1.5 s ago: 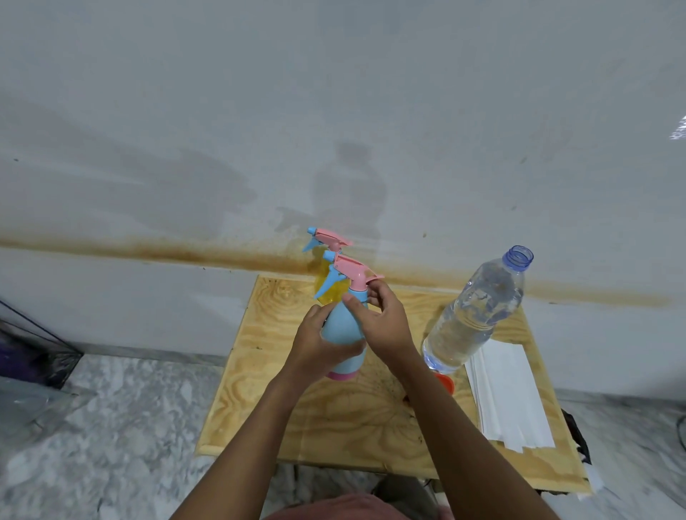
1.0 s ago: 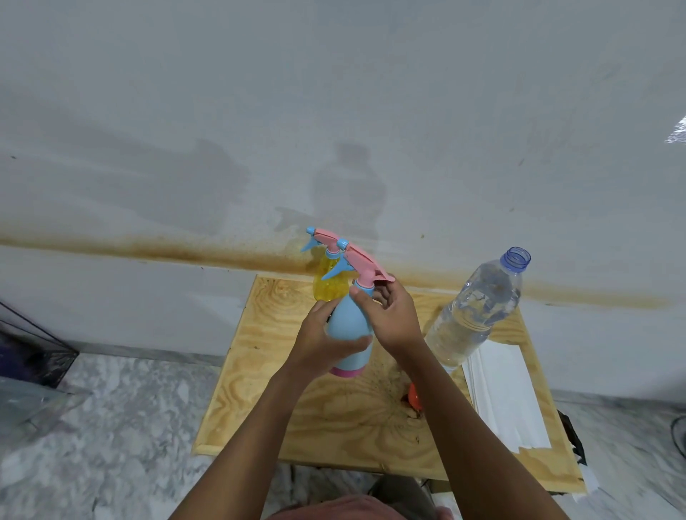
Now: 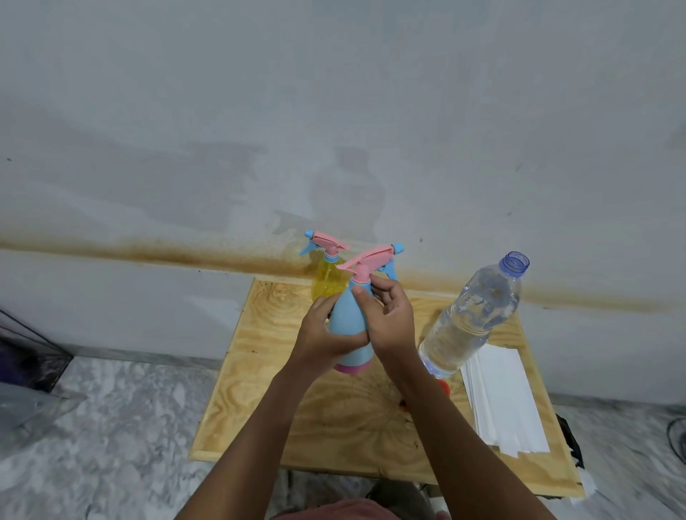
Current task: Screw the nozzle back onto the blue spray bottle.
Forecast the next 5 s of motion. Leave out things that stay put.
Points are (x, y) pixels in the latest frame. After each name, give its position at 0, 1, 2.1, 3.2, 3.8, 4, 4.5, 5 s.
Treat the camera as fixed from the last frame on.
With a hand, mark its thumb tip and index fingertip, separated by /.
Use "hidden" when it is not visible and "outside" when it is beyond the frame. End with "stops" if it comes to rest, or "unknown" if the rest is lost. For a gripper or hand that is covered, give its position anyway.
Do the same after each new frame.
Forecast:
blue spray bottle: (350, 325) (354, 327) (353, 328) (366, 378) (377, 386) stops
pink and blue spray nozzle: (371, 261) (353, 263) (345, 259) (334, 311) (331, 327) stops
left hand: (374, 332)/(362, 293) (371, 328)/(365, 292) (370, 332)/(365, 297) (302, 384)/(263, 347) (305, 391)/(270, 355) stops
right hand: (356, 288)/(365, 277) (353, 281)/(345, 266) (353, 282)/(345, 272) (316, 325)/(310, 317) (322, 336)/(314, 331) (317, 337)/(316, 342) (320, 338)/(316, 337) (322, 340)/(319, 342)

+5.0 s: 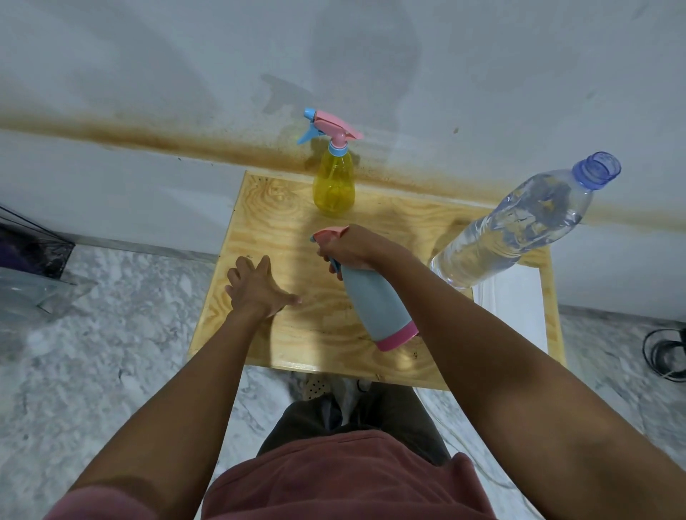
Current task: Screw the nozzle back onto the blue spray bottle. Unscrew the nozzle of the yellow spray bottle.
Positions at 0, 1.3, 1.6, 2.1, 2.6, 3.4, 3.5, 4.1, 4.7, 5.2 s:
blue spray bottle: (378, 306) (291, 214) (275, 184) (270, 168) (276, 175) stops
pink and blue spray nozzle: (330, 236) (280, 141) (266, 120) (257, 118) (263, 131) stops
yellow spray bottle: (334, 185) (334, 185) (334, 185) (334, 185) (334, 185) (332, 196) (336, 197) (354, 260) (358, 270) (361, 266)
pink and blue spray nozzle: (332, 128) (332, 128) (332, 128) (332, 128) (332, 128) (345, 130) (351, 128) (372, 151) (384, 174) (391, 166)
left hand: (304, 299)/(265, 258) (313, 227)/(290, 189) (296, 200)/(272, 171) (291, 178)/(271, 165) (294, 192)/(268, 168) (353, 210)/(329, 173) (356, 211)/(337, 171) (374, 253)/(375, 219) (383, 261)/(382, 220) (386, 262)/(382, 211)
right hand: (323, 251)/(320, 252) (291, 183)/(301, 169) (276, 163)/(291, 158) (280, 162)/(283, 147) (334, 175)/(349, 170) (331, 163)/(339, 156) (335, 166)/(345, 157) (361, 179)/(360, 196) (361, 196)/(369, 180) (364, 193)/(368, 182)

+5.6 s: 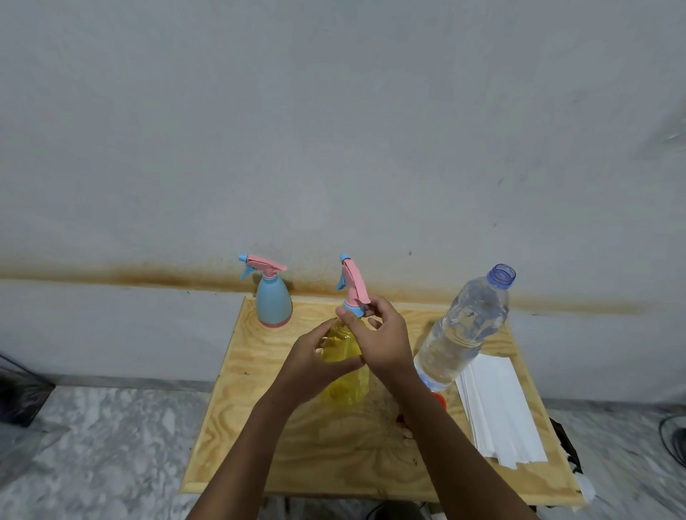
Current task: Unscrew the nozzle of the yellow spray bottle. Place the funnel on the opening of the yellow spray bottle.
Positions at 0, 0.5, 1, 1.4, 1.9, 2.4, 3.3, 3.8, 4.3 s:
pink and blue spray nozzle: (354, 282) (367, 265) (385, 269) (369, 322) (363, 340) stops
red plastic funnel: (436, 404) (436, 404) (436, 404) (436, 404) (436, 404) (436, 404) (416, 403) (399, 349) (375, 337)
left hand: (364, 359)/(354, 318) (360, 370)/(342, 329) (361, 389)/(341, 354) (362, 386)/(344, 350) (362, 387)/(346, 352) (360, 388)/(344, 351) (364, 386)/(345, 354) (371, 384)/(348, 351) (373, 380)/(350, 348)
right hand: (341, 306)/(353, 293) (369, 289)/(361, 288) (396, 284)/(391, 276) (374, 324)/(373, 330) (370, 344)/(372, 351) (390, 346)/(391, 338) (437, 391)/(429, 386) (412, 328)/(405, 319) (383, 315)/(373, 308)

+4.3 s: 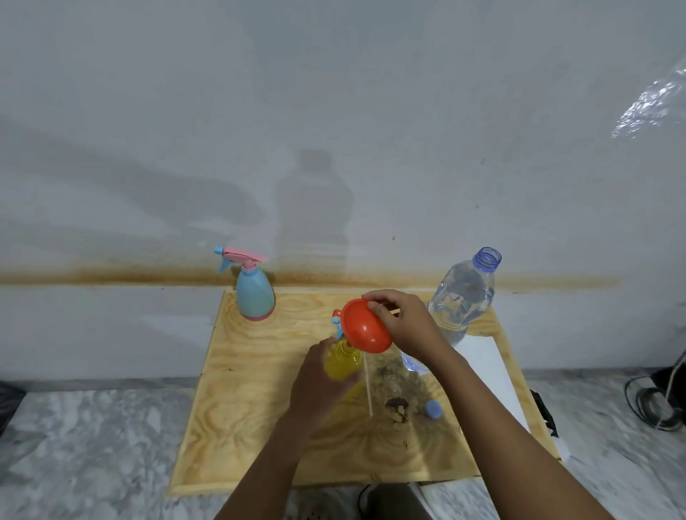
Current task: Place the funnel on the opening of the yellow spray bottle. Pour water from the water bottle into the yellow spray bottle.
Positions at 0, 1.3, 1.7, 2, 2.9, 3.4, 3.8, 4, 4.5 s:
yellow spray bottle: (343, 362) (343, 380) stops
red plastic funnel: (364, 326) (353, 343) (361, 344) (369, 343) (376, 338) (370, 338) (368, 338) stops
clear plastic water bottle: (459, 302) (459, 302) (459, 302) (457, 313) (468, 304) (470, 330) (473, 375) (465, 384) (462, 400)
left hand: (363, 368)/(339, 337) (326, 327)/(329, 321) (329, 320)/(332, 314) (330, 320)/(333, 315) (329, 325)/(338, 319) (328, 324)/(333, 316) stops
right hand: (371, 303)/(361, 296) (375, 317)/(370, 306) (448, 332)/(467, 317) (445, 303)/(486, 277) (453, 286)/(488, 252) (449, 308)/(462, 257) (441, 339)/(438, 291) (428, 348)/(422, 300) (412, 360)/(401, 320)

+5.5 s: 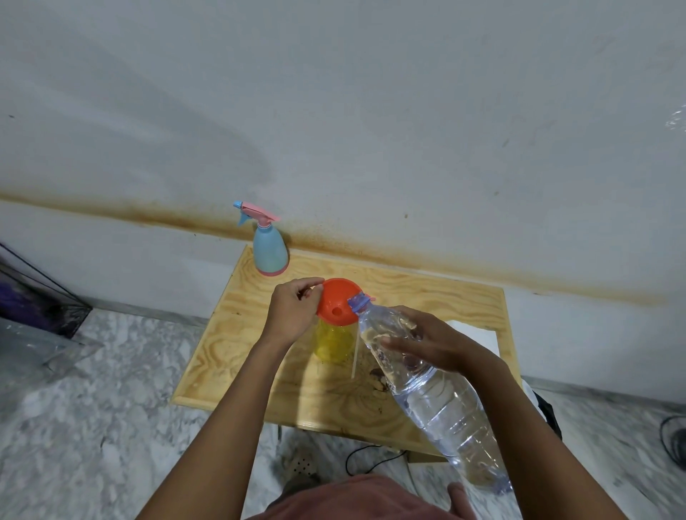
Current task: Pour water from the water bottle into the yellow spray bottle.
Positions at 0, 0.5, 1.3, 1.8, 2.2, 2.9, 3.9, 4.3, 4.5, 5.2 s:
clear plastic water bottle: (431, 395) (433, 396) (434, 397) (434, 398) (434, 399) (429, 388) (434, 277) (434, 280) (435, 281) (439, 272)
right hand: (381, 338)/(373, 315) (383, 338)/(375, 316) (383, 337)/(376, 317) (382, 339)/(376, 319) (379, 341)/(374, 322) (379, 336)/(373, 309) (427, 250)/(465, 223) (427, 265)/(467, 240) (424, 267)/(468, 241) (363, 296)/(361, 296)

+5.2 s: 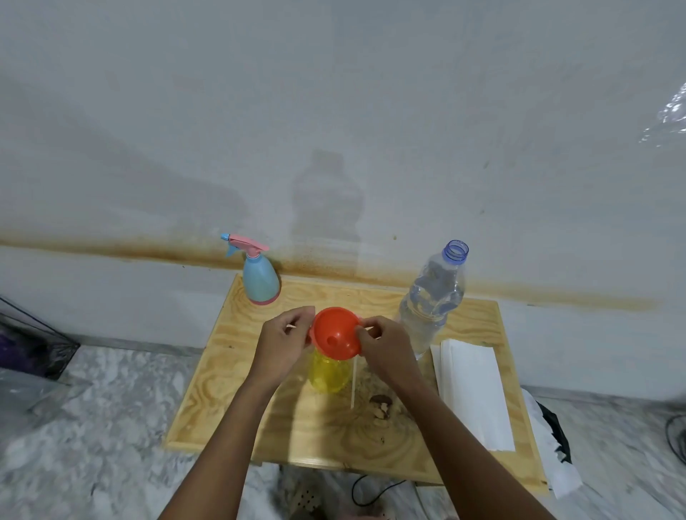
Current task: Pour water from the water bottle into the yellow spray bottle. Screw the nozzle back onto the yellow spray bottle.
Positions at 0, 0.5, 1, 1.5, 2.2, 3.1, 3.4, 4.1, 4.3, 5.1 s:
yellow spray bottle: (330, 371) (329, 368) (329, 365) (329, 365) (326, 364) (321, 358) (314, 353) (309, 340) (308, 338) (304, 336)
pink and blue spray nozzle: (354, 322) (354, 322) (354, 322) (354, 322) (354, 322) (353, 300) (387, 250) (333, 272) (328, 276) (326, 268)
red plastic funnel: (337, 332) (345, 335) (395, 357) (389, 372) (376, 381) stops
left hand: (310, 310)/(317, 307) (341, 361)/(332, 338) (341, 360)/(332, 334) (340, 362)/(335, 336) (340, 373)/(328, 339) (334, 371)/(323, 336) (325, 362)/(317, 327) (323, 347)/(318, 314) (323, 341)/(315, 313) (321, 331)/(317, 298)
right hand: (357, 324)/(355, 324) (364, 325)/(362, 323) (414, 358)/(407, 352) (409, 375)/(403, 367) (390, 345)/(389, 336) (351, 306)/(354, 312) (373, 265)/(370, 259) (324, 290)/(320, 281) (315, 295)/(313, 286) (308, 292)/(312, 285)

